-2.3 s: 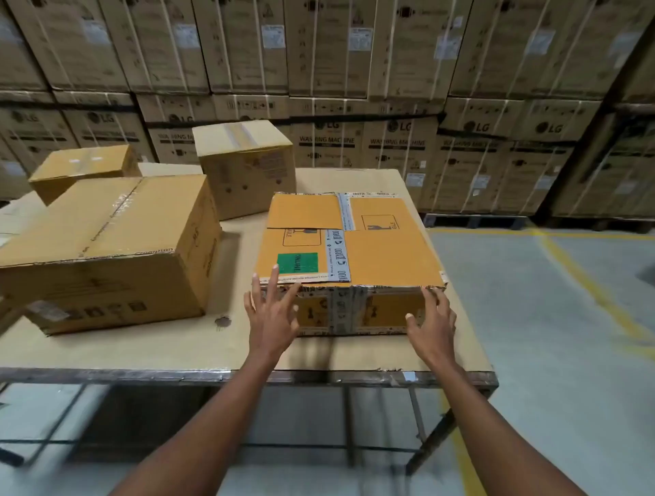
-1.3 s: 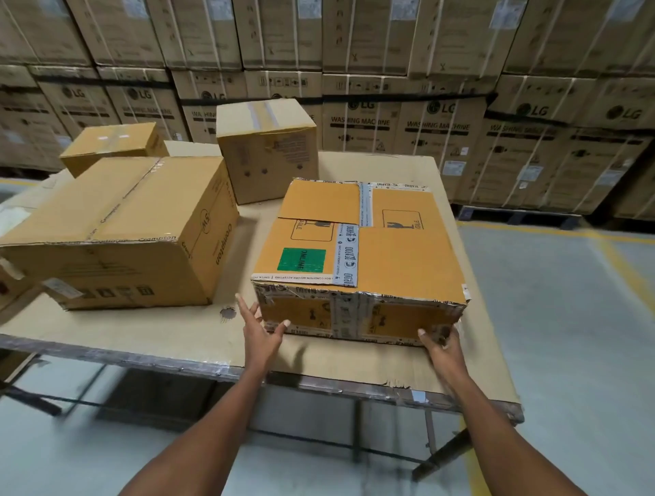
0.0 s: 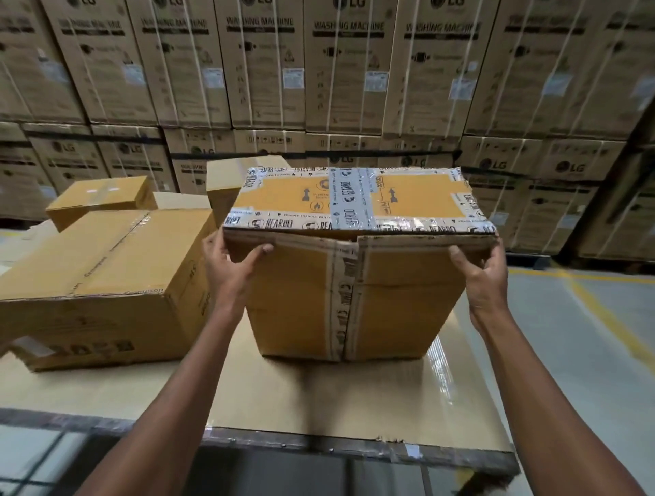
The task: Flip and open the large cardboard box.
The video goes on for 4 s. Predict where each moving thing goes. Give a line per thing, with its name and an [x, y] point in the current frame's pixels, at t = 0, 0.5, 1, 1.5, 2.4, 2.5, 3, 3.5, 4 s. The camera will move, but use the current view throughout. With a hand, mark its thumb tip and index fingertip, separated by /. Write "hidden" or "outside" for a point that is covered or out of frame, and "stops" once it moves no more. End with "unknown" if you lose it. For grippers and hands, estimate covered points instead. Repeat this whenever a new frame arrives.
orange cardboard box with white printed tape: [356, 264] [355, 282] [355, 287] [349, 320] [371, 337] [385, 341] [415, 359] [419, 363] [423, 365]
left hand: [274, 242]/[245, 227] [285, 306]/[239, 286] [279, 332]/[257, 322] [275, 331]/[267, 323] [277, 358]/[274, 338] [288, 364]/[280, 344] [306, 379]/[307, 365] [308, 386]/[310, 377] [313, 386]/[312, 370]
right hand: [447, 245]/[481, 229] [433, 304]/[462, 290] [427, 316]/[445, 318] [426, 322]/[440, 311] [481, 368]/[481, 356] [494, 370]/[492, 359] [532, 389]/[527, 371] [544, 397]/[540, 378] [545, 400]/[545, 382]

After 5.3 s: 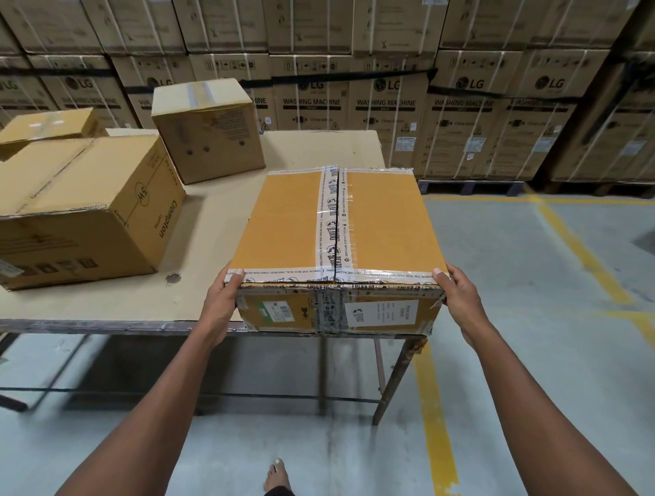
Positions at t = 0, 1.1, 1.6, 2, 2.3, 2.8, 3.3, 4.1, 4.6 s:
orange cardboard box with white printed tape: [337, 250] [336, 245] [337, 242] [334, 242] [348, 235] [340, 245] [339, 243] [336, 238] [323, 235]
left hand: [242, 269]/[243, 261] [325, 279]/[322, 250] [329, 277]/[327, 248] [375, 201]/[366, 172] [472, 148]/[469, 134] [501, 272]/[476, 276] [418, 247]/[418, 232] [328, 235]/[320, 209] [191, 222]/[181, 182]
right hand: [436, 268]/[440, 263] [361, 279]/[365, 251] [357, 275]/[356, 262] [395, 237]/[378, 214] [464, 224]/[469, 190] [504, 290]/[508, 287] [476, 246]/[476, 235] [311, 189]/[305, 194] [187, 190]/[185, 180]

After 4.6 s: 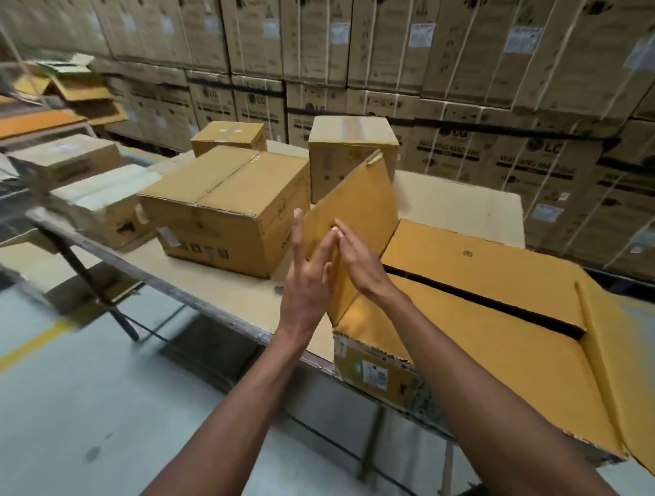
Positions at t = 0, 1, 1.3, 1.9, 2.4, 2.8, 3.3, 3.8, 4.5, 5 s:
orange cardboard box with white printed tape: [466, 327] [461, 324] [458, 327] [475, 333] [498, 363] [479, 377] [468, 357] [455, 345] [456, 332] [447, 342]
left hand: [329, 264]/[336, 226] [401, 288]/[400, 277] [450, 304]/[452, 284] [497, 274]/[495, 252] [562, 298]/[511, 302] [500, 430]/[457, 438] [452, 412]/[434, 421] [457, 327]/[456, 312] [467, 261]/[461, 229] [456, 247]/[456, 215]
right hand: [336, 232]/[334, 219] [427, 296]/[428, 284] [481, 311]/[489, 304] [523, 263]/[523, 256] [542, 290]/[538, 291] [470, 442]/[471, 452] [465, 416]/[469, 434] [469, 339]/[477, 318] [489, 270]/[509, 241] [483, 255]/[500, 223]

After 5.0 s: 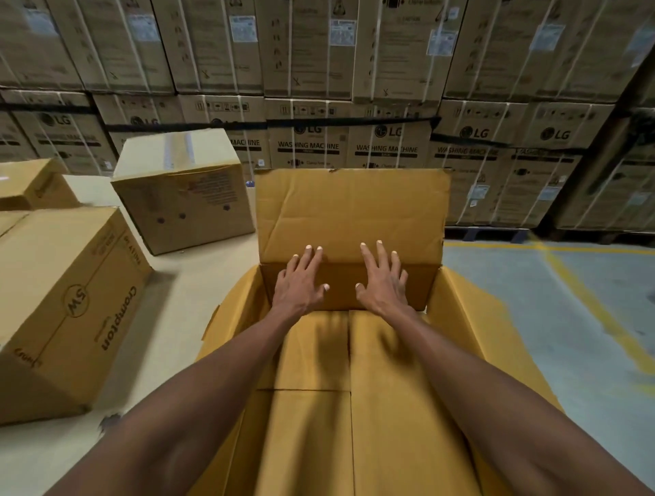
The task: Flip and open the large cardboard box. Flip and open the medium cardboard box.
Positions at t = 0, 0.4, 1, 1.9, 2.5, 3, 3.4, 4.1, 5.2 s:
orange cardboard box with white printed tape: [353, 384] [353, 381] [338, 360] stops
brown Crompton cardboard box: [59, 307] [59, 307] [59, 307] [59, 307] [59, 307] [25, 313] [60, 308] [78, 331] [3, 263]
left hand: [328, 285]/[318, 247] [327, 287]/[319, 256] [329, 367]/[323, 343] outside outside outside outside outside outside
right hand: [358, 287]/[366, 245] [360, 290]/[361, 255] [370, 367]/[381, 330] outside outside outside/[41, 374] outside/[51, 364] outside/[47, 424] outside

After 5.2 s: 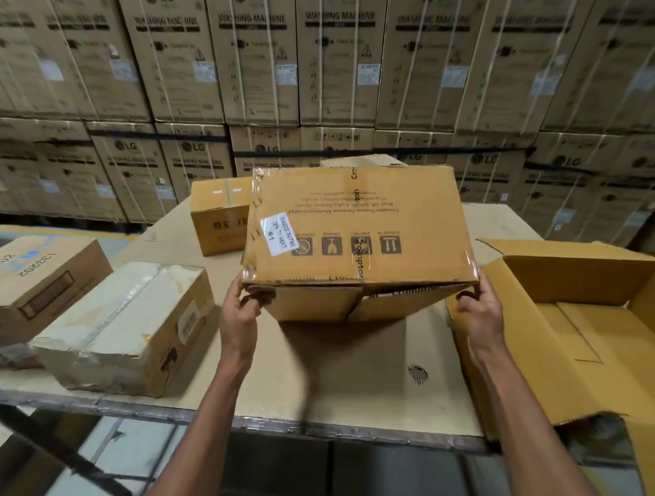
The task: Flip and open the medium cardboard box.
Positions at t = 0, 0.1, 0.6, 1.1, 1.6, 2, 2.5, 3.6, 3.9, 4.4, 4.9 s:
brown Crompton cardboard box: [358, 243] [360, 252] [362, 285] [364, 290] [359, 301] [358, 310] [359, 312] [359, 303] [359, 309] [363, 313] [360, 307]
left hand: [258, 299]/[257, 272] [274, 280]/[258, 255] [294, 296]/[265, 275] [296, 338]/[279, 328] [302, 299]/[280, 299] [314, 303]/[306, 280] [358, 309]/[363, 296] [494, 350]/[498, 343] [434, 324]/[436, 307] [355, 325]/[357, 294] [238, 282]/[242, 251]
right hand: [459, 304]/[464, 265] [449, 276]/[468, 243] [428, 300]/[459, 281] [425, 339]/[448, 326] [423, 294]/[438, 296] [402, 299]/[409, 277] [360, 320]/[362, 305] [522, 361]/[535, 362] [474, 309]/[477, 295] [348, 280]/[347, 276] [240, 267]/[229, 263]

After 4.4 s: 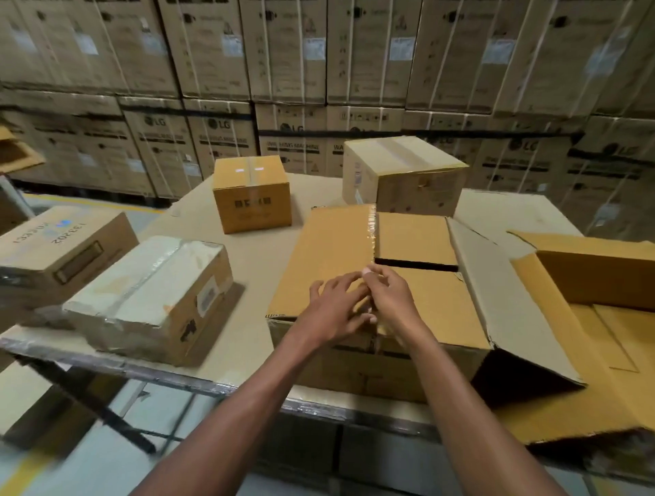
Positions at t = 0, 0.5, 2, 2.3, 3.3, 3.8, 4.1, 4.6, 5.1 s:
brown Crompton cardboard box: [379, 302] [376, 296] [373, 303] [377, 303] [374, 314] [372, 309] [372, 309] [368, 287] [367, 292]
left hand: [370, 313]/[375, 281] [253, 261]/[258, 231] [374, 257]/[373, 236] [380, 226]/[382, 217] [364, 368]/[365, 370] [370, 297]/[367, 300] [363, 291]/[359, 272] [361, 218]/[359, 195] [347, 223]/[349, 204]
right hand: [365, 267]/[365, 262] [255, 246]/[245, 242] [387, 245]/[394, 235] [398, 220]/[400, 221] [370, 378]/[381, 386] [386, 305]/[384, 291] [379, 302]/[384, 273] [373, 232]/[388, 206] [377, 226]/[380, 196]

